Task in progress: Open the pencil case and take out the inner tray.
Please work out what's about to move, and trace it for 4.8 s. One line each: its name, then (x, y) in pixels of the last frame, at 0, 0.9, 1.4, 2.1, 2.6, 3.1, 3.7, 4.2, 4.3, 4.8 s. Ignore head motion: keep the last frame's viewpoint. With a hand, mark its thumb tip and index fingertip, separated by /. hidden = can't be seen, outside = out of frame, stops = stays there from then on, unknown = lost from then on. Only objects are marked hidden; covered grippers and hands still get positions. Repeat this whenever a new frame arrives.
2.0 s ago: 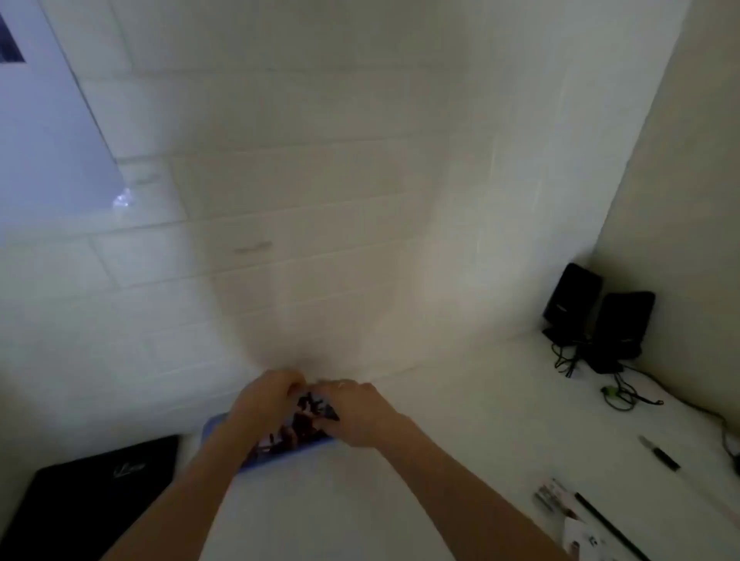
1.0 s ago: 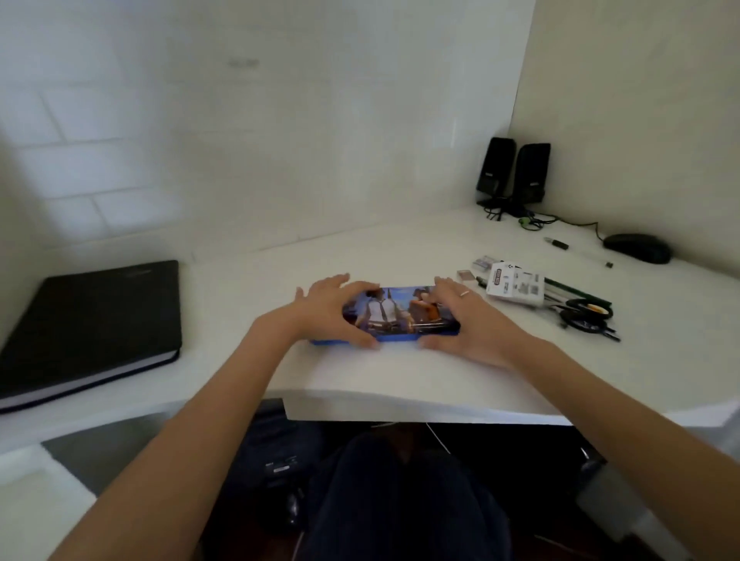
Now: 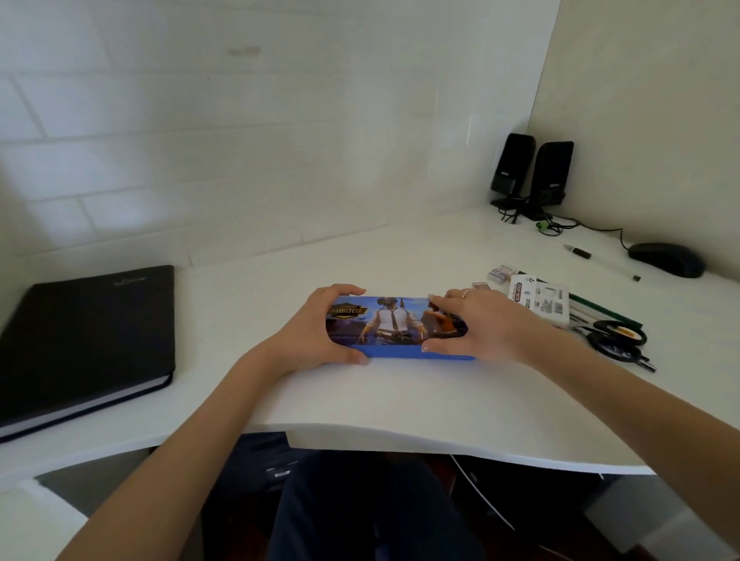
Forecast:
blue pencil case with printed lid: (398, 326) (397, 285) (392, 289) (381, 274) (380, 274) (377, 270) (372, 264) stops
shallow blue tray: hidden (398, 300) (397, 305) (392, 294) (391, 294) (387, 289) (382, 282) stops
left hand: (368, 360)/(365, 292) (371, 333)/(335, 246) (371, 331)/(336, 259) (374, 326)/(342, 267) (370, 328)/(340, 265) (369, 321)/(338, 260) (364, 314)/(342, 254) (363, 315)/(336, 250) stops
right hand: (423, 342)/(430, 300) (445, 241)/(456, 236) (436, 256)/(436, 255) (397, 313)/(392, 311) (393, 312)/(394, 311) (389, 310)/(390, 306) (391, 296)/(385, 290) (393, 299)/(390, 297) stops

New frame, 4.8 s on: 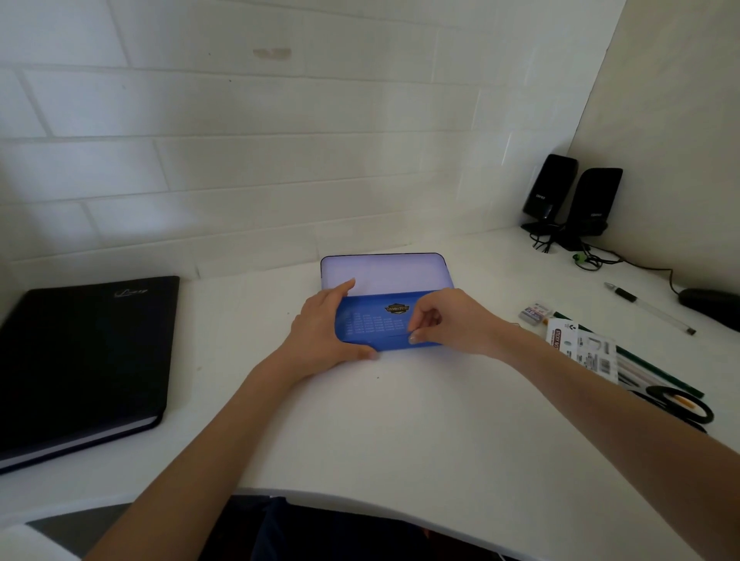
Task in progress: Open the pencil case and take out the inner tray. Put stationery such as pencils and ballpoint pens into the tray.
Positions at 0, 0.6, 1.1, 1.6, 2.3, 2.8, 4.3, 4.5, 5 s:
blue pencil case with printed lid: (391, 294) (394, 293) (388, 293) (393, 301) (377, 282) stops
shallow blue tray: (402, 317) (406, 315) (406, 309) (429, 299) (437, 386) (454, 384) (477, 372) (477, 374) (492, 373)
white printed box: (583, 349) (583, 349) (583, 349) (583, 349) (583, 349) (575, 347) (598, 310) stops
left hand: (376, 351)/(354, 278) (378, 353)/(366, 291) (379, 351)/(366, 291) (373, 351)/(353, 281) (373, 316)/(373, 303) (408, 348)/(413, 350) (424, 338)/(437, 337) (426, 338)/(439, 337) (438, 334)/(455, 338)
right hand: (412, 338)/(412, 335) (436, 301)/(446, 276) (463, 288)/(461, 287) (506, 275)/(502, 269) (527, 355)/(517, 339) (542, 358)/(565, 312) (585, 351)/(582, 349) (560, 337)/(553, 336) (594, 336)/(590, 338)

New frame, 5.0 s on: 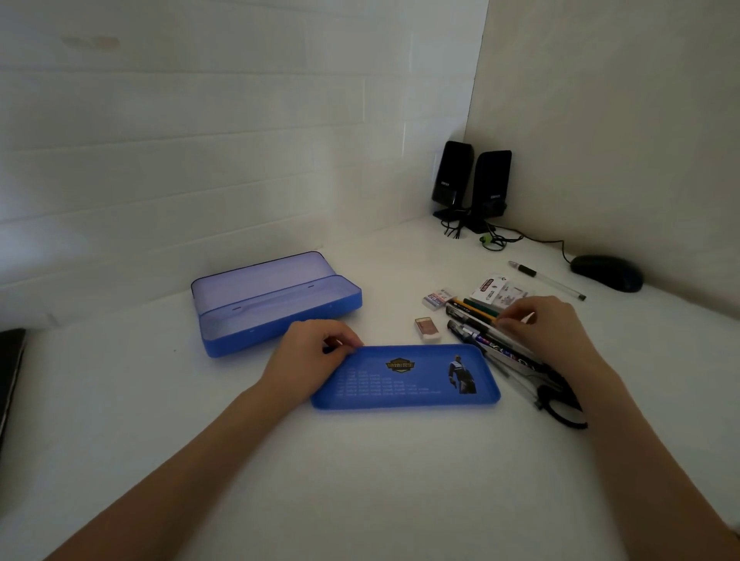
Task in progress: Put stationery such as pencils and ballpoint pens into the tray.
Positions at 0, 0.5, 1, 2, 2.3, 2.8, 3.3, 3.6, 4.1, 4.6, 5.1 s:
green pencil: (486, 308) (488, 306) (499, 314) (373, 356) (374, 353) stops
orange pencil: (478, 312) (478, 312) (478, 312) (478, 312) (478, 312) (478, 312) (481, 320) (422, 314) (372, 356) (377, 359) (388, 359)
left hand: (348, 344)/(364, 347) (350, 343)/(365, 345) (346, 347)/(359, 348) (359, 345)/(361, 340) (350, 359)/(359, 345) (346, 358)/(359, 345) (347, 358)/(359, 345) (337, 355)/(358, 345) (331, 356)/(356, 342) (351, 364)/(362, 346) (350, 361)/(362, 346)
right hand: (499, 318)/(497, 320) (498, 318)/(490, 317) (515, 319)/(510, 319) (406, 356)/(395, 350) (409, 351)/(394, 332) (498, 308)/(492, 304) (508, 323)/(503, 323) (454, 323)/(443, 315) (416, 362)/(398, 356) (407, 354)/(403, 353) (502, 325)/(499, 326)

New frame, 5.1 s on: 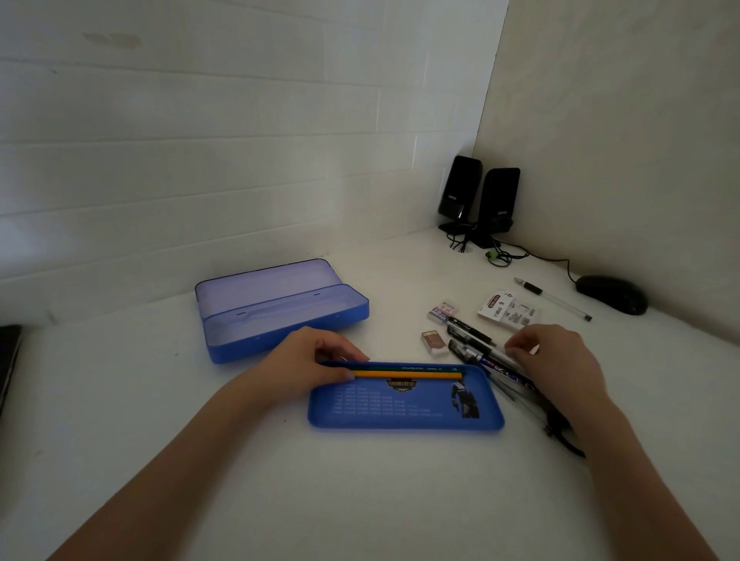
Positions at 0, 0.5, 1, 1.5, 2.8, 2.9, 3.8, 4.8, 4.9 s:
white pencil: (499, 355) (497, 351) (500, 342) (402, 381) stops
black pencil: hidden hidden hidden (529, 380) (493, 354) (493, 354) (401, 387) stops
right hand: (510, 343)/(507, 343) (503, 346)/(501, 351) (514, 338)/(509, 338) (431, 382)/(405, 376) (500, 357)/(500, 355) (497, 357)/(498, 354) (413, 392)/(373, 382) (489, 345)/(488, 344) (487, 353)/(486, 352)

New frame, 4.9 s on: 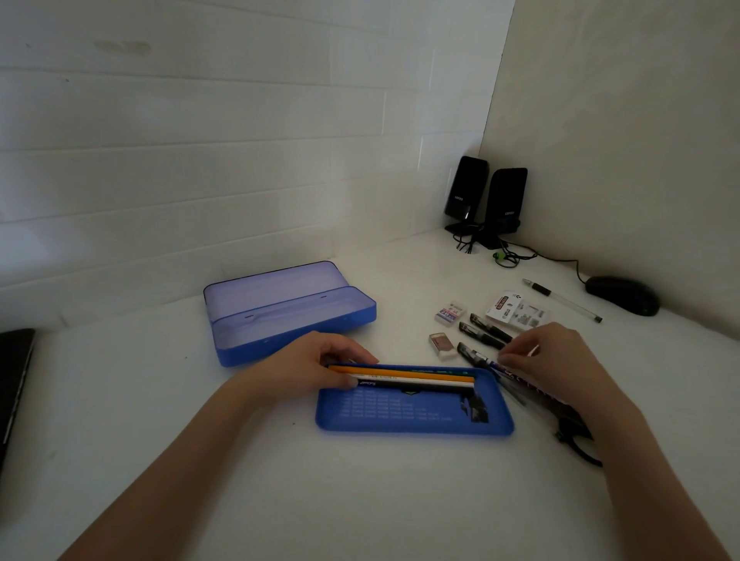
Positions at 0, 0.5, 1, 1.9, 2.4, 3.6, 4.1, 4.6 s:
purple patterned pencil: (523, 383) (499, 369) (508, 366) (378, 392) (390, 395) (413, 393) stops
clear pen with black cap: (488, 340) (488, 340) (488, 340) (488, 340) (488, 340) (488, 340) (499, 345) (430, 374)
right hand: (496, 356)/(495, 354) (492, 358)/(493, 364) (463, 340)/(459, 335) (378, 393)/(369, 389) (402, 394)/(399, 391) (508, 340)/(505, 337) (508, 338)/(505, 335) (444, 370)/(434, 364)

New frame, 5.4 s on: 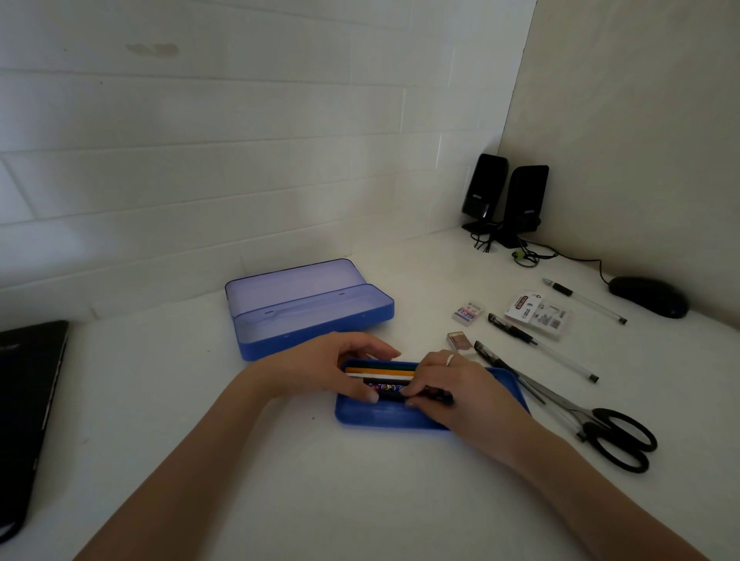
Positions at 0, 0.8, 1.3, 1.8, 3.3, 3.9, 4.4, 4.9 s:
shallow blue tray: (416, 405) (433, 399) (434, 399) (426, 401) (434, 399) stops
clear pen with black cap: (526, 387) (527, 386) (488, 341) (444, 383) (399, 398) (402, 395) (418, 405) (418, 405)
clear pen with black cap: (542, 348) (542, 348) (542, 348) (542, 348) (542, 348) (542, 348) (529, 340) (483, 326)
right hand: (406, 399)/(399, 394) (492, 354)/(492, 352) (482, 339)/(482, 334) (427, 382)/(409, 376) (372, 396)/(379, 394) (379, 393)/(382, 387) (535, 332)/(535, 331) (488, 324)/(477, 323)

